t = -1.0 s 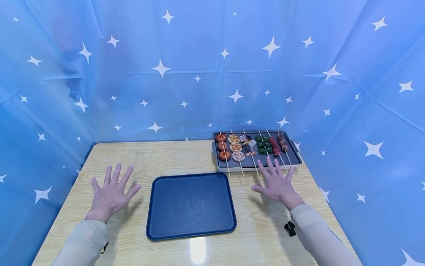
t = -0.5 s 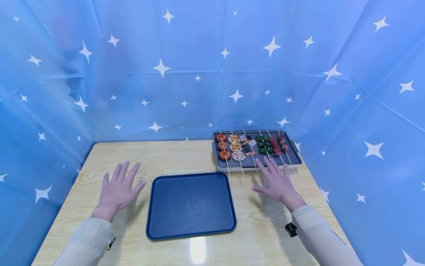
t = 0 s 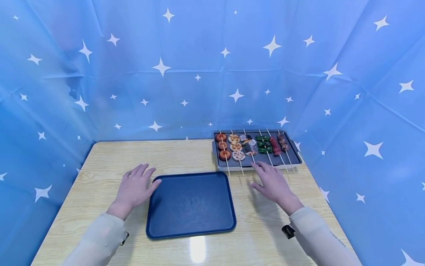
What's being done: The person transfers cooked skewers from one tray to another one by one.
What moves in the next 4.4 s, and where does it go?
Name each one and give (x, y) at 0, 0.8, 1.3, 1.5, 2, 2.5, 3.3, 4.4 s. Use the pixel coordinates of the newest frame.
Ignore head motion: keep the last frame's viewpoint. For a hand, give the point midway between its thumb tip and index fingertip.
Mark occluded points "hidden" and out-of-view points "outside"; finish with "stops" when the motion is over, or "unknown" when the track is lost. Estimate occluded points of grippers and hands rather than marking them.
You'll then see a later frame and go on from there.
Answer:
orange-brown mushroom skewer: (222, 146) (222, 146) (222, 146) (222, 146) (222, 146) (222, 145) (221, 146) (208, 136)
left hand: (162, 175) (189, 177) (211, 174) (220, 174) (233, 174) (234, 172) (230, 170) (215, 167)
right hand: (256, 174) (246, 194) (239, 203) (237, 203) stops

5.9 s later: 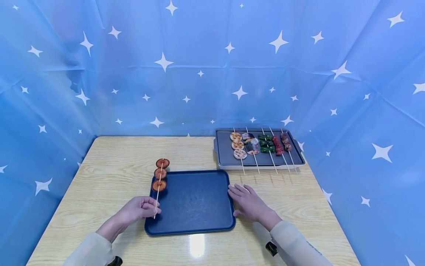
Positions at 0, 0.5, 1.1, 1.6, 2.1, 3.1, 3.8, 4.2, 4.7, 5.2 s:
orange-brown mushroom skewer: (160, 174) (159, 186) (159, 191) stops
left hand: (163, 209) (159, 226) (160, 232) (153, 225) (149, 198) (153, 201) stops

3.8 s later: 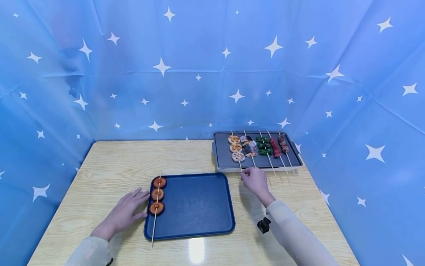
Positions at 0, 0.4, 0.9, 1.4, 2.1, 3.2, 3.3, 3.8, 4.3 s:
lotus root skewer: (236, 148) (234, 149) (233, 149) (232, 149) (226, 146) (193, 173) (192, 177) (182, 191) (176, 197)
right hand: (246, 174) (244, 173) (242, 172) (241, 171) (234, 173) (204, 205) (202, 209) (191, 225) (184, 233)

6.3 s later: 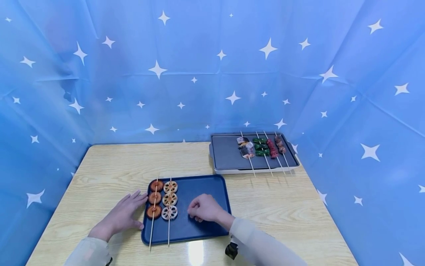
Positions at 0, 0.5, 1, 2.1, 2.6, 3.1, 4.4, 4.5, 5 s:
silver fish skewer: (246, 148) (246, 148) (246, 148) (246, 147) (246, 147) (245, 147) (234, 145) (231, 145) (222, 148)
right hand: (193, 213) (226, 191) (252, 187) (258, 173) (257, 172) (256, 169) (243, 171) (241, 172) (234, 178)

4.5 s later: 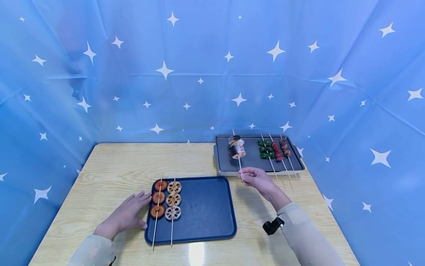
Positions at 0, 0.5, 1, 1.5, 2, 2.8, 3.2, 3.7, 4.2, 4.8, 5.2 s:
silver fish skewer: (236, 147) (227, 150) (215, 155) (205, 163) (199, 180) (193, 193) (191, 196) stops
right hand: (246, 175) (238, 180) (229, 186) (222, 195) (216, 212) (209, 229) (203, 232) (198, 234) (195, 232) (195, 231) (201, 223)

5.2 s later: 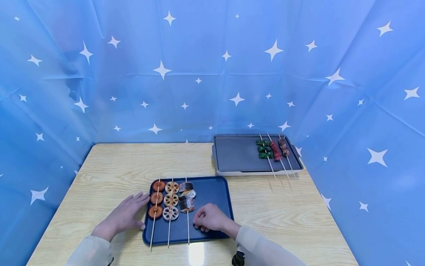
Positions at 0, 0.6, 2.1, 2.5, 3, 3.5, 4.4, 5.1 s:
green pepper skewer: (265, 149) (265, 149) (265, 149) (265, 149) (265, 150) (265, 150) (264, 149) (255, 141)
right hand: (199, 224) (220, 202) (276, 188) (278, 180) (278, 177) (278, 175) (279, 168) (270, 166)

